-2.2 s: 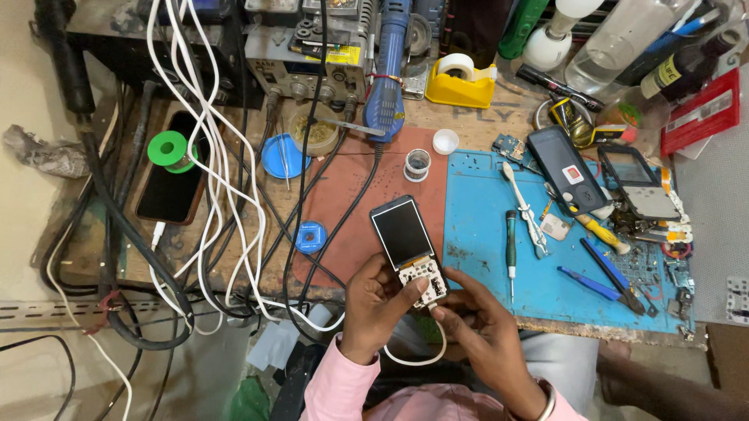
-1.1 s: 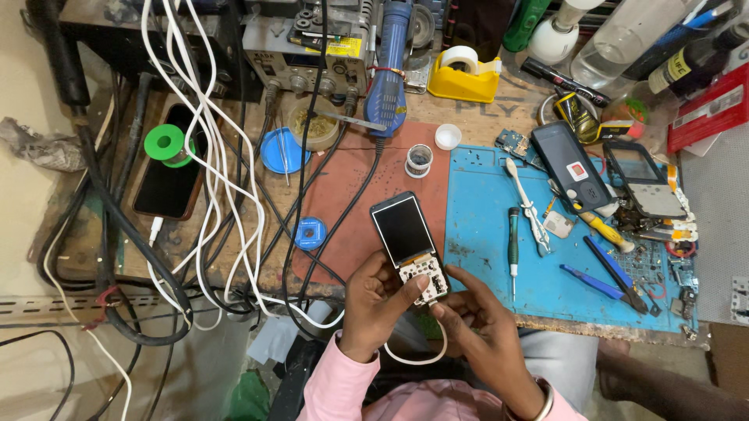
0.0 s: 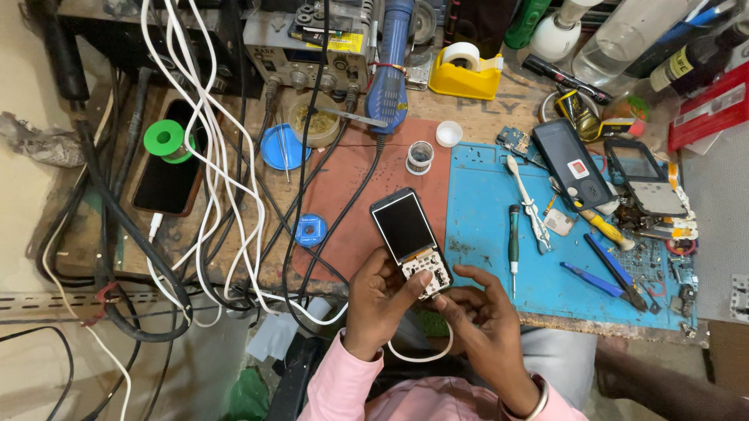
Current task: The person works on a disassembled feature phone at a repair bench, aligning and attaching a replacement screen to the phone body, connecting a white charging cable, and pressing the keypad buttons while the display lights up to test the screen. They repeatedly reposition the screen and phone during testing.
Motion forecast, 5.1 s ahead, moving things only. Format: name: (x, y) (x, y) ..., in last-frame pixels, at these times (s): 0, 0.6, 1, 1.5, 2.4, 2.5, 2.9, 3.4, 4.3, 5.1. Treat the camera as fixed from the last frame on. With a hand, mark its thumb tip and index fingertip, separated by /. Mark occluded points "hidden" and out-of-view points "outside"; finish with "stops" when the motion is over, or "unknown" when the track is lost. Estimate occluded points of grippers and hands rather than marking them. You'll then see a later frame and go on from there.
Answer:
disassembled feature phone body with white keypad: (420, 263) (414, 259) (407, 256) (409, 258) (409, 258) (409, 258) (409, 259) (409, 259) (428, 283) (420, 262)
replacement phone screen: (404, 226) (395, 223) (389, 220) (392, 221) (392, 221) (391, 221) (393, 221) (393, 221) (427, 248) (440, 292)
white charging cable: (432, 359) (426, 353) (421, 354) (419, 356) (419, 355) (419, 355) (419, 356) (419, 356) (418, 362) (415, 361)
left hand: (425, 276)/(419, 251) (416, 268)/(410, 248) (409, 265)/(403, 246) (410, 269)/(403, 242) (409, 269)/(405, 244) (409, 270)/(404, 243) (410, 270)/(405, 244) (410, 269)/(406, 245) (429, 294)/(426, 272) (419, 295)/(417, 263)
right hand: (442, 303)/(458, 267) (467, 308)/(459, 269) (464, 307)/(459, 270) (463, 305)/(459, 273) (460, 309)/(456, 275) (460, 308)/(456, 276) (460, 308)/(456, 276) (460, 308)/(456, 276) (435, 288)/(455, 216) (467, 305)/(473, 289)

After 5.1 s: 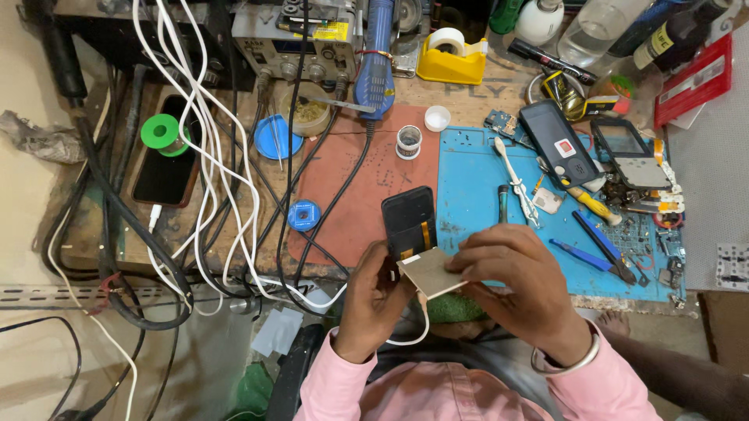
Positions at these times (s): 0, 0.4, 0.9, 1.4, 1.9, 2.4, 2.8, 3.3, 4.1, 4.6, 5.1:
disassembled feature phone body with white keypad: (414, 247) (411, 245) (435, 278) (433, 276) (436, 278) stops
replacement phone screen: (433, 272) (430, 288) (437, 241) (443, 240) (438, 241) (440, 237) (443, 231) (444, 231) (439, 241) stops
white charging cable: (412, 343) (410, 341) (422, 376) (421, 378) (423, 384) (425, 390) stops
left hand: (415, 279)/(412, 248) (410, 279)/(408, 248) (438, 292)/(435, 252) (438, 289)/(438, 252) (437, 293)/(437, 252) (441, 295)/(441, 253) (442, 295)/(443, 259) stops
right hand: (460, 285)/(464, 268) (461, 312)/(455, 296) (451, 240)/(452, 205) (465, 240)/(464, 215) (455, 236)/(454, 206) (456, 226)/(454, 202) (459, 221)/(460, 199) (459, 219)/(460, 198) (454, 231)/(454, 205) (450, 281)/(444, 216) (454, 284)/(448, 210)

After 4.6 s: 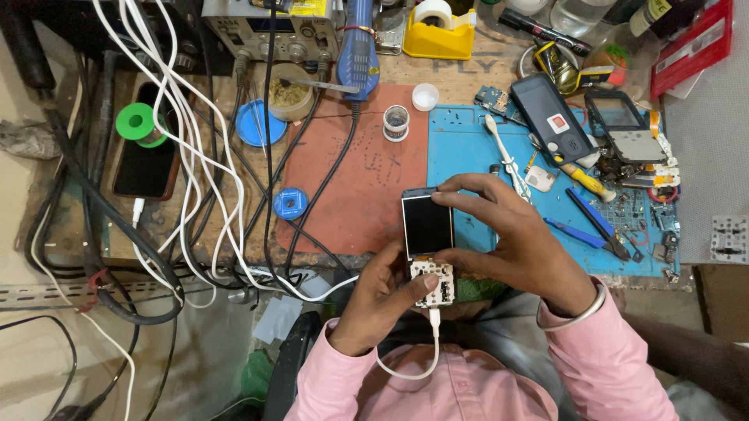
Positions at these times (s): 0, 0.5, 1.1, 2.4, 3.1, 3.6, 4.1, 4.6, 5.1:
disassembled feature phone body with white keypad: (431, 267) (433, 267) (433, 266) (435, 270) (420, 235) (421, 234) (435, 271) stops
replacement phone screen: (427, 226) (431, 226) (432, 225) (441, 222) (426, 261) (430, 260) (441, 230) (440, 232) (444, 224)
left hand: (433, 280)/(433, 247) (433, 282)/(436, 246) (434, 282)/(435, 248) (437, 284)/(438, 249) (421, 282)/(422, 242) (422, 282)/(422, 238) (435, 284)/(436, 247) (440, 289)/(442, 251) (440, 289)/(443, 259)
right hand: (442, 265)/(434, 200) (447, 268)/(439, 193) (444, 265)/(442, 192) (453, 224)/(459, 193) (444, 285)/(443, 270) (455, 284)/(446, 263) (459, 227)/(458, 197) (457, 219)/(456, 194) (461, 210)/(461, 187)

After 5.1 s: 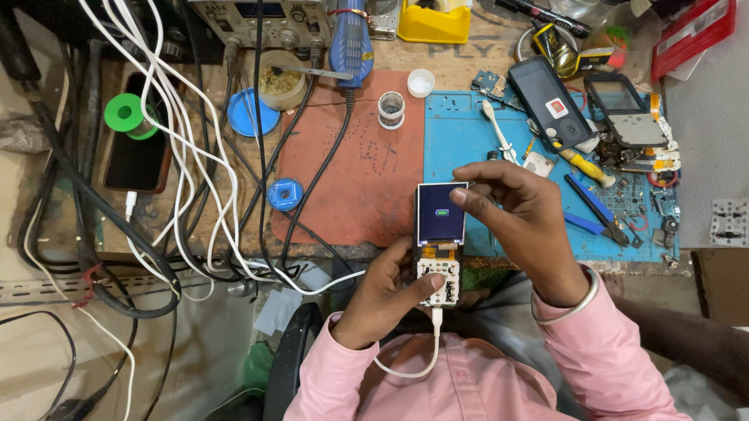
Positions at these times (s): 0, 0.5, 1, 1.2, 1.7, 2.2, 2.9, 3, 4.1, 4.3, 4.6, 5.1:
disassembled feature phone body with white keypad: (438, 264) (438, 264) (438, 264) (437, 263) (436, 264) (432, 260) (388, 223) (389, 221) (413, 244) stops
replacement phone screen: (441, 214) (443, 214) (443, 214) (438, 220) (435, 221) (430, 218) (366, 187) (366, 186) (411, 207) (410, 207) (413, 211) (415, 200)
white charging cable: (420, 374) (420, 375) (420, 374) (420, 374) (419, 373) (417, 371) (421, 343) (419, 342) (405, 345) (406, 343) (405, 346) (397, 354)
left hand: (438, 279)/(442, 248) (438, 279)/(441, 246) (438, 279)/(440, 244) (437, 278)/(438, 246) (436, 279)/(435, 246) (433, 276)/(434, 241) (396, 234)/(385, 213) (396, 234)/(385, 211) (416, 256)/(416, 232) (417, 258)/(416, 234) (417, 257)/(415, 228) (415, 256)/(417, 227)
right hand: (459, 199)/(459, 176) (462, 198)/(462, 175) (461, 200)/(460, 176) (454, 207)/(453, 181) (450, 216)/(451, 183) (453, 219)/(455, 179) (432, 271)/(443, 227) (428, 273)/(439, 231) (423, 243)/(430, 168) (422, 242)/(428, 170) (423, 240)/(431, 177) (438, 195)/(434, 165)

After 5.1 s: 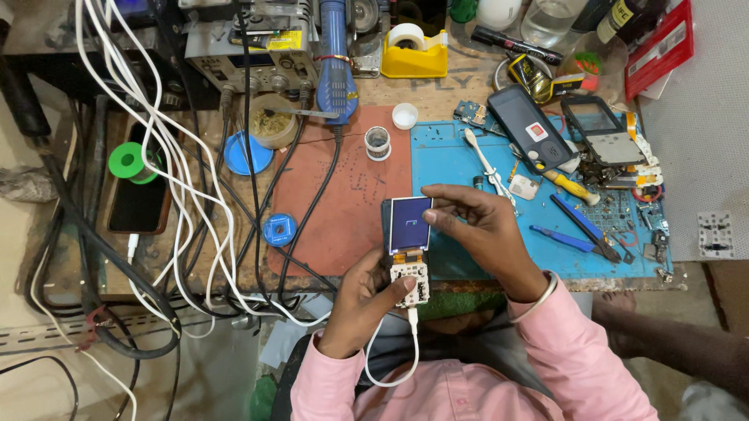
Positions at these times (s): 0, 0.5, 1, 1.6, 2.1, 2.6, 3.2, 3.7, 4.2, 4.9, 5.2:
replacement phone screen: (410, 225) (409, 222) (407, 224) (407, 225) (406, 226) (405, 230) (402, 232) stops
left hand: (412, 281)/(413, 251) (409, 283)/(409, 254) (396, 265)/(406, 253) (394, 262)/(404, 257) (396, 263)/(406, 257) (395, 266)/(406, 253) (412, 283)/(404, 254) stops
right hand: (431, 219)/(426, 190) (428, 219)/(426, 191) (426, 221)/(425, 193) (425, 221)/(423, 192) (428, 217)/(424, 193) (428, 220)/(422, 197) (426, 224)/(419, 202) stops

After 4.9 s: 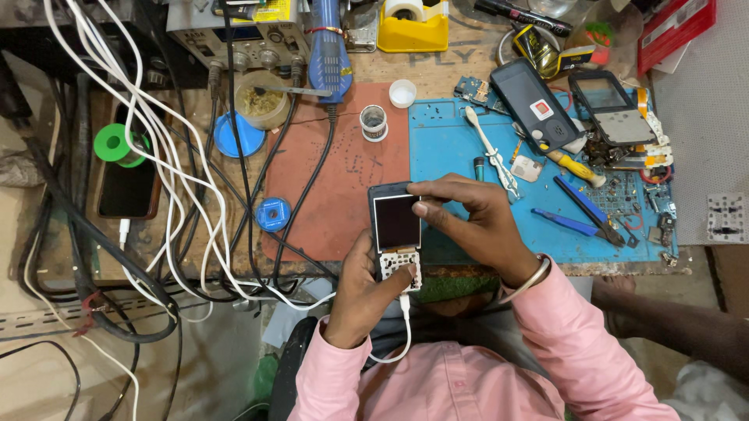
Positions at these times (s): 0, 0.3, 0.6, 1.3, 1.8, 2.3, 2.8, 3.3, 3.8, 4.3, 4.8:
replacement phone screen: (397, 222) (398, 221) (401, 211) (402, 211) (405, 213) (402, 212) (402, 215) (404, 216) (401, 212) (403, 210) (408, 204)
left hand: (412, 269)/(403, 235) (413, 268)/(405, 232) (415, 269)/(407, 235) (415, 269)/(407, 234) (415, 270)/(406, 233) (414, 270)/(407, 232) (416, 269)/(407, 232) (416, 269)/(407, 232) (415, 270)/(406, 233) (399, 262)/(408, 224) (377, 225)/(406, 212)
right hand: (421, 212)/(413, 190) (420, 208)/(415, 187) (425, 198)/(420, 176) (426, 196)/(420, 177) (428, 197)/(422, 179) (425, 197)/(420, 178) (426, 199)/(421, 182) (428, 200)/(424, 182) (424, 196)/(419, 178) (425, 191)/(418, 174) (433, 186)/(428, 170)

